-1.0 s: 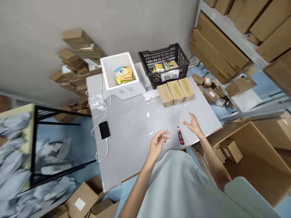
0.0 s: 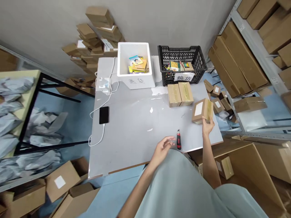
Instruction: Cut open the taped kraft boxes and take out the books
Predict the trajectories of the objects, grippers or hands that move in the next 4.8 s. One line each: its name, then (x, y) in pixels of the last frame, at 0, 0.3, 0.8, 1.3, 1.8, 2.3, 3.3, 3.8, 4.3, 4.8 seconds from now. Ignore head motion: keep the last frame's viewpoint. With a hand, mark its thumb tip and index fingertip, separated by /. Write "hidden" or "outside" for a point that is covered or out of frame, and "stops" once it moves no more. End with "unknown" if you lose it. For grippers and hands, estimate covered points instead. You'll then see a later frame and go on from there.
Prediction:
taped kraft box with white label: (203, 111) (168, 136) (146, 145) (150, 141) (153, 141) (151, 140) (152, 145) (151, 139) stops
left hand: (174, 142)/(175, 138) (139, 140)/(142, 134) (134, 152)/(136, 144) (139, 152)/(135, 143) (140, 146)/(141, 143) (140, 155)/(142, 150) (137, 153)/(138, 149) (141, 155)/(140, 147) (139, 153)/(139, 146) (138, 152)/(139, 148)
right hand: (202, 117)/(209, 116) (170, 149)/(177, 141) (160, 152)/(161, 138) (161, 149)/(164, 141) (165, 138)/(167, 136) (164, 147)/(165, 143) (168, 141)/(168, 140) unknown

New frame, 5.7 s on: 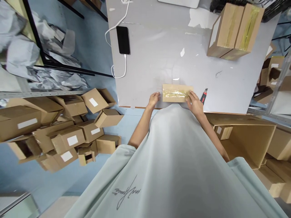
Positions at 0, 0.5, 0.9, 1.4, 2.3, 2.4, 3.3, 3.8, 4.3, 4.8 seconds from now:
taped kraft box with white label: (177, 93) (185, 93) (179, 92) (174, 92) (171, 88) (169, 87) (175, 91) stops
taped kraft box with white label: (225, 31) (225, 31) (225, 31) (225, 31) (225, 31) (225, 31) (225, 31) (225, 31) (228, 36) (239, 33)
taped kraft box: (246, 31) (246, 31) (246, 31) (246, 31) (246, 31) (246, 31) (246, 31) (246, 31) (250, 39) (262, 32)
left hand: (160, 90)/(161, 94) (173, 91)/(174, 85) (165, 85)/(164, 80) (160, 90)/(158, 88) (165, 90)/(160, 82) (160, 90)/(153, 80) (166, 89)/(160, 82) (204, 59)/(196, 48) (213, 52)/(213, 41) (210, 60)/(209, 50)
right hand: (187, 100)/(186, 94) (202, 91)/(199, 93) (191, 98)/(193, 101) (188, 96)/(187, 97) (186, 93)/(185, 91) (183, 93)/(184, 91) (190, 95)/(190, 95) (232, 59)/(237, 63) (240, 51)/(238, 53) (224, 73)/(224, 75)

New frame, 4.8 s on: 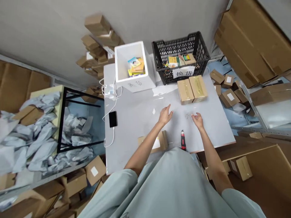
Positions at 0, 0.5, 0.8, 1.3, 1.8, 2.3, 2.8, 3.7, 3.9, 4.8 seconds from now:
taped kraft box with white label: (154, 143) (154, 143) (154, 143) (153, 140) (150, 146) (149, 148) (148, 148) (149, 147) (151, 147) (155, 144)
red and black utility knife: (183, 140) (183, 139) (174, 141) (159, 151) (155, 153) (125, 162) (124, 161) (135, 154) (138, 154) (158, 152)
left hand: (172, 111)/(170, 104) (138, 149)/(132, 141) (139, 146)/(139, 139) (139, 144)/(140, 137) (140, 156)/(139, 144) (137, 157)/(141, 144) (139, 156)/(141, 144) (138, 159)/(141, 143) (139, 158)/(142, 143) (147, 154)/(144, 141)
right hand: (191, 113)/(195, 112) (182, 139)/(187, 137) (178, 137)/(179, 136) (166, 142)/(167, 140) (159, 144)/(167, 141) (134, 159)/(144, 158) (134, 158)/(144, 157) (143, 151)/(150, 151) (146, 152)/(153, 151) (166, 149)/(167, 148)

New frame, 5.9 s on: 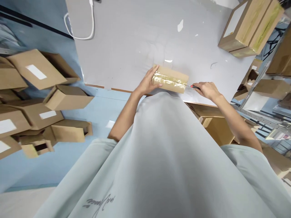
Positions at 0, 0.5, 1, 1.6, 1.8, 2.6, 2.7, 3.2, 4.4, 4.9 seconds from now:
taped kraft box with white label: (170, 80) (163, 80) (181, 80) (183, 81) (183, 81) (182, 81) (182, 81) (183, 83) (183, 81) (181, 80)
red and black utility knife: (195, 87) (183, 92) (198, 82) (184, 90) (176, 91) (176, 88) (175, 90) (173, 94) (196, 93) (193, 91)
left hand: (164, 87)/(160, 66) (152, 83)/(147, 63) (169, 79)/(168, 72) (172, 75)/(171, 73) (173, 74)/(172, 73) (173, 73)/(172, 73) (173, 74)/(172, 74) (171, 76)/(171, 76) (192, 90)/(192, 87) (190, 90)/(192, 88)
right hand: (194, 89)/(192, 88) (179, 84)/(178, 88) (192, 80)/(194, 81) (181, 91)/(184, 82) (173, 93)/(176, 82) (174, 91)/(176, 84) (174, 94)/(176, 87) (174, 99)/(176, 93) (195, 94)/(194, 89) (191, 93)/(194, 86)

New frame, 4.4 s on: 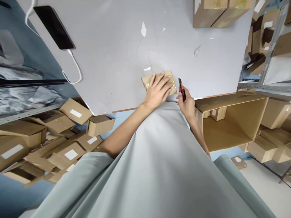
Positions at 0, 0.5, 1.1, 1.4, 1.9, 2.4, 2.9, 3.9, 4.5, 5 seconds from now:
taped kraft box with white label: (159, 84) (158, 84) (160, 85) (160, 85) (152, 88) (149, 87) (156, 85) (157, 86) (157, 88) (149, 90)
red and black utility knife: (182, 90) (178, 90) (179, 97) (180, 101) (185, 90) (175, 86) (150, 90) (161, 86) (184, 84) (178, 88)
left hand: (172, 90)/(174, 86) (172, 90)/(175, 86) (174, 90)/(176, 86) (174, 91)/(177, 85) (162, 99)/(163, 89) (135, 99)/(135, 94) (142, 94)/(141, 93) (143, 94)/(142, 96) (140, 94)/(140, 96) (130, 93)/(129, 96)
right hand: (180, 92)/(179, 87) (174, 92)/(178, 83) (177, 99)/(181, 93) (179, 103)/(183, 98) (183, 88)/(182, 89) (170, 82)/(171, 86) (151, 93)/(152, 90) (151, 88)/(159, 91) (180, 86)/(183, 86) (170, 88)/(173, 90)

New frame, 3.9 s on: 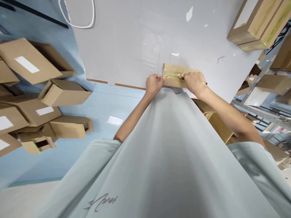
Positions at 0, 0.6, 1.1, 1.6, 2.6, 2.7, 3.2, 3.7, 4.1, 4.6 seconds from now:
taped kraft box with white label: (181, 76) (178, 78) (168, 77) (190, 77) stops
red and black utility knife: (187, 78) (205, 84) (197, 85) (206, 77) (184, 85) (184, 85) (182, 87) (184, 85) (183, 85) (181, 91)
left hand: (164, 78)/(163, 80) (160, 78)/(160, 79) (151, 72)/(148, 75) unknown
right hand: (179, 76)/(182, 81) (203, 84)/(202, 86) (192, 83)/(191, 86) (201, 77)/(199, 83) (183, 88)/(184, 78) (183, 88)/(184, 78) (181, 90)/(183, 84) (182, 88)/(185, 82) (181, 86)/(183, 80) (182, 96)/(181, 90)

